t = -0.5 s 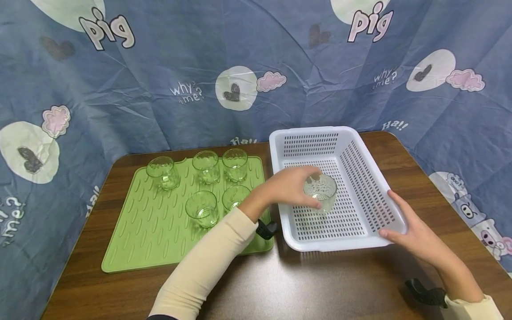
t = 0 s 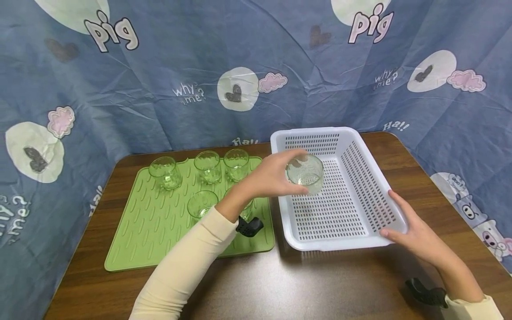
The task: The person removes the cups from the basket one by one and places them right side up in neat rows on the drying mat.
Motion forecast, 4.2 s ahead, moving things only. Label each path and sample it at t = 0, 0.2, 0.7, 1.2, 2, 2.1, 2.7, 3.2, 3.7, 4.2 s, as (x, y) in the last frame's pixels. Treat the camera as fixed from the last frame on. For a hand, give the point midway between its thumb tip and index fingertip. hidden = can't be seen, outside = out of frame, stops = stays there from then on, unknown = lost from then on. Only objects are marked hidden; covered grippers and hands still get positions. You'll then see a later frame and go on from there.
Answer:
clear glass cup: (306, 175) (300, 174) (249, 178) (197, 183) (149, 200) (152, 201) (161, 207) stops
left hand: (300, 171) (293, 171) (245, 174) (196, 180) (146, 196) (148, 196) (155, 200) (156, 202) (156, 202) (145, 194)

